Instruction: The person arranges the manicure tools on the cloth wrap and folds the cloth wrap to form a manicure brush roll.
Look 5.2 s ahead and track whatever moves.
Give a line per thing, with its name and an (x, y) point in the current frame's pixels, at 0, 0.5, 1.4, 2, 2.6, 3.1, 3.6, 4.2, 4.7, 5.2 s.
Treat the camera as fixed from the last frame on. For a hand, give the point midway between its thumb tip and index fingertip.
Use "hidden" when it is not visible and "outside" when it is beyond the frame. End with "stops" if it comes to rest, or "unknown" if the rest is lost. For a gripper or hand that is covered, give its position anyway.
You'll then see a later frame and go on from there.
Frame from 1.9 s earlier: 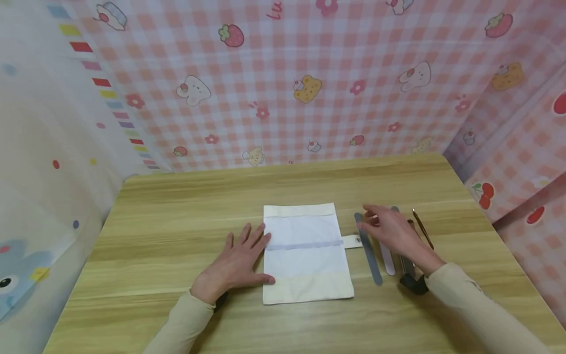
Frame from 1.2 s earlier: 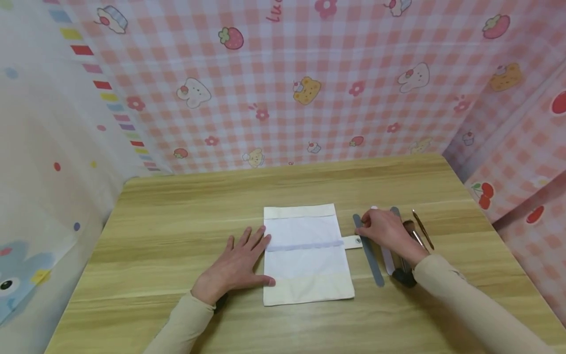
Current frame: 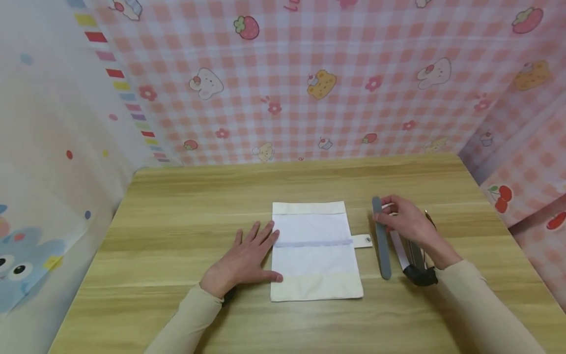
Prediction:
thin gray nail file: (382, 238) (366, 223) (324, 206) (297, 201) (285, 205) (282, 211) (281, 221) (281, 234) (281, 241) (280, 250)
right hand: (369, 208) (364, 194) (326, 179) (299, 172) (285, 174) (282, 181) (279, 190) (278, 202) (279, 210) (276, 219)

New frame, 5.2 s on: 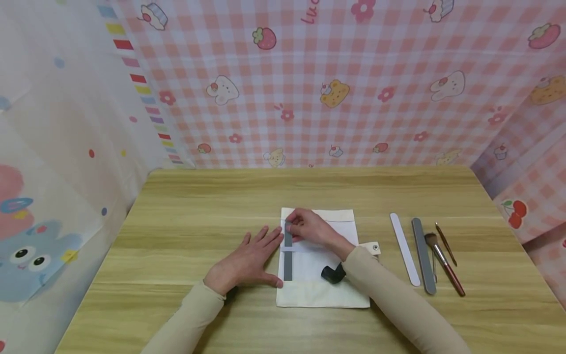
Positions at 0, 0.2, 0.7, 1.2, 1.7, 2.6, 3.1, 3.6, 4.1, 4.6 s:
thick gray nail buffer file: (424, 256) (424, 256) (424, 256) (424, 256) (424, 256) (424, 256) (424, 256) (424, 256) (438, 264) (432, 263)
right hand: (285, 223) (286, 226) (291, 222) (325, 212) (367, 208) (386, 222) (383, 225) (386, 222) (407, 222) (400, 223)

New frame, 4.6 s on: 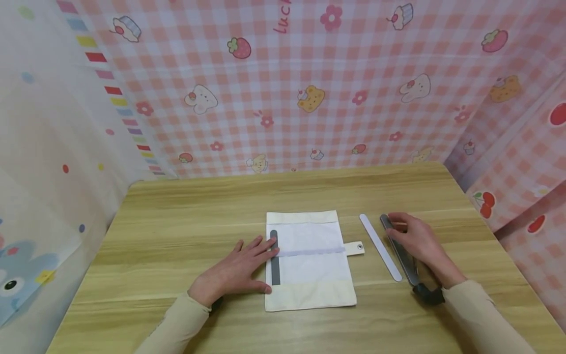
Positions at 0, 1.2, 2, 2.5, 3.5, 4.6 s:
thick gray nail buffer file: (400, 251) (391, 243) (345, 219) (327, 208) (300, 202) (290, 218)
right hand: (381, 220) (383, 212) (363, 190) (345, 183) (313, 173) (296, 192)

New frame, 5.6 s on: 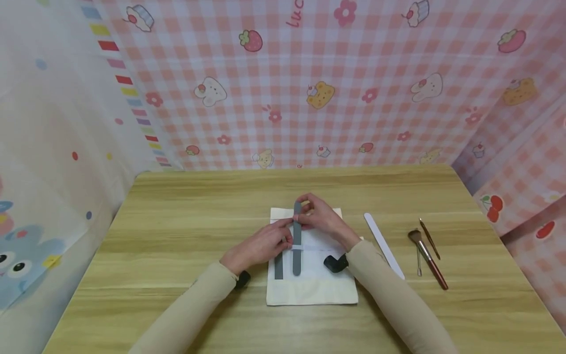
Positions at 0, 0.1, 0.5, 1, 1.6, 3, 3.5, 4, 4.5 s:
left hand: (289, 244) (289, 244) (288, 244) (286, 260) (289, 280) (294, 269) (302, 264) (302, 267) (300, 270)
right hand: (293, 209) (293, 210) (293, 214) (293, 213) (293, 213) (310, 208) (355, 205) (366, 219) (367, 224)

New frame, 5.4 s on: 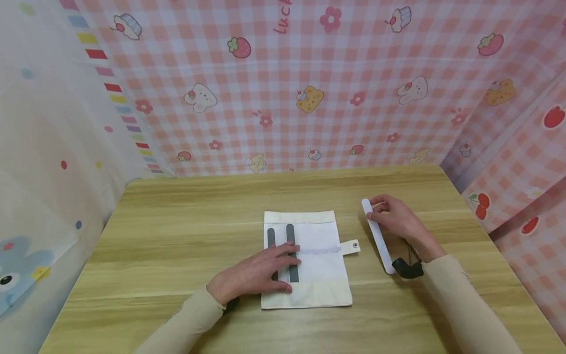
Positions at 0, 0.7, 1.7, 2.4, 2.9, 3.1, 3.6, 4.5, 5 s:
white nail file: (378, 236) (362, 228) (336, 217) (315, 213) (308, 211) (306, 212) (306, 221) (305, 239) (305, 251)
right hand: (362, 207) (352, 194) (333, 185) (315, 182) (307, 182) (305, 183) (304, 192) (301, 208) (300, 220)

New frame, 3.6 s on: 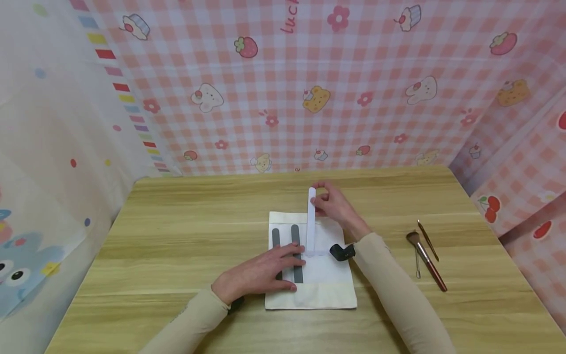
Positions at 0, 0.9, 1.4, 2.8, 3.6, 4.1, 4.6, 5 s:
white nail file: (311, 222) (310, 240) (310, 252) stops
fluffy brush with red-brown handle: (426, 262) (426, 262) (426, 262) (426, 262) (426, 262) (428, 261) (429, 259) (414, 243)
right hand: (310, 192) (306, 208) (305, 221) (376, 208) (414, 234) (412, 242) (413, 239) (402, 225)

